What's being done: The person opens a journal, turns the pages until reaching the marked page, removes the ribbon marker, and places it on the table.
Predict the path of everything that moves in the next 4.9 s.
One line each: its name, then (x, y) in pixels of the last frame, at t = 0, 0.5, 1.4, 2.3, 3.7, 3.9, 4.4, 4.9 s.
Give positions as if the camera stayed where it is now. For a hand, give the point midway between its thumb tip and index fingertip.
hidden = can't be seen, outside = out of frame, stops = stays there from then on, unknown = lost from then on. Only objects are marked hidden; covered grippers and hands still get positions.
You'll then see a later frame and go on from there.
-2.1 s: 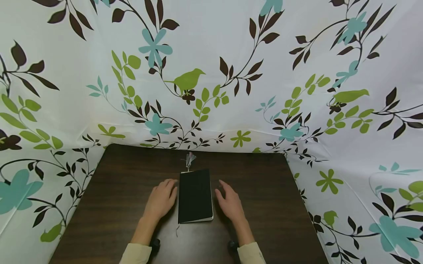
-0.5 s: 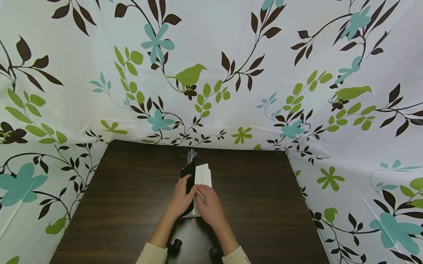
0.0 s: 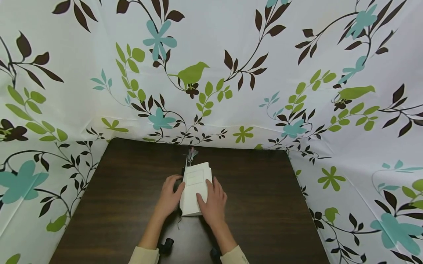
left hand: (180, 182) (176, 183) (175, 186) (167, 189) (170, 183) (167, 184) stops
right hand: (199, 189) (203, 194) (179, 195) (204, 192) (175, 199) (181, 200) (191, 208) (193, 210)

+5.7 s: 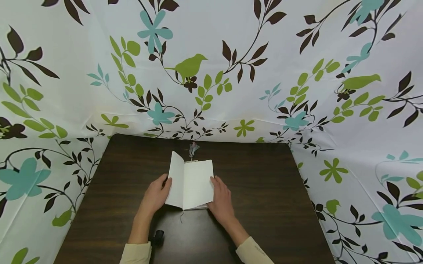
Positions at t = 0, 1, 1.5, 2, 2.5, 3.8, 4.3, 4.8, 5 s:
right hand: (207, 191) (187, 202) (194, 204) (196, 205) (198, 207) (191, 194) (181, 202) (194, 203) (196, 203)

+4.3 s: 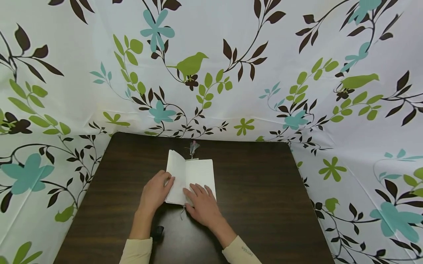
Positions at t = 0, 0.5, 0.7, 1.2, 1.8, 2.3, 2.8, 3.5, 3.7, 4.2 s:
cream bookmark with pink tassel: hidden hidden hidden hidden (194, 176) (194, 176) (194, 176) (189, 182) (191, 181) (213, 173)
left hand: (170, 182) (166, 184) (166, 183) (167, 183) (170, 178) (167, 178) (164, 172) (161, 171) stops
right hand: (182, 199) (195, 201) (196, 201) (203, 198) (191, 189) (181, 198) (197, 185) (193, 188) (196, 186) (219, 176)

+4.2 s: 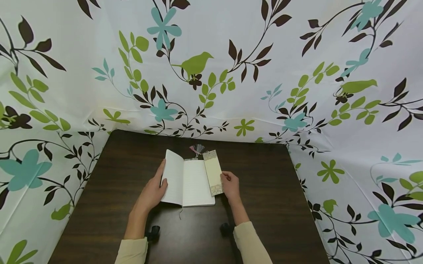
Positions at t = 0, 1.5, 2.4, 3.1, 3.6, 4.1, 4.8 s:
cream bookmark with pink tassel: (213, 173) (223, 174) stops
right hand: (218, 176) (201, 186) (192, 201) (202, 198) (197, 185) (173, 196) (187, 197)

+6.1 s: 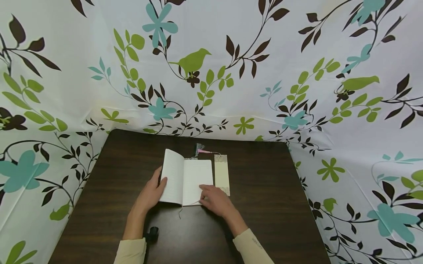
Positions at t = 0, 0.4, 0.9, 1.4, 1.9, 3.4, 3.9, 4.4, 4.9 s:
right hand: (198, 205) (199, 202) (203, 183) (178, 192) (177, 193) (197, 202) (197, 203) (199, 205) (202, 197)

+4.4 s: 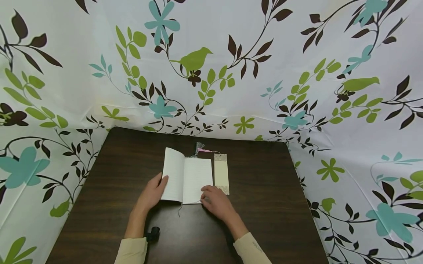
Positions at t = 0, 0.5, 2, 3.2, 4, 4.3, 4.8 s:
right hand: (199, 203) (202, 195) (177, 193) (193, 199) (204, 179) (193, 181) (175, 190)

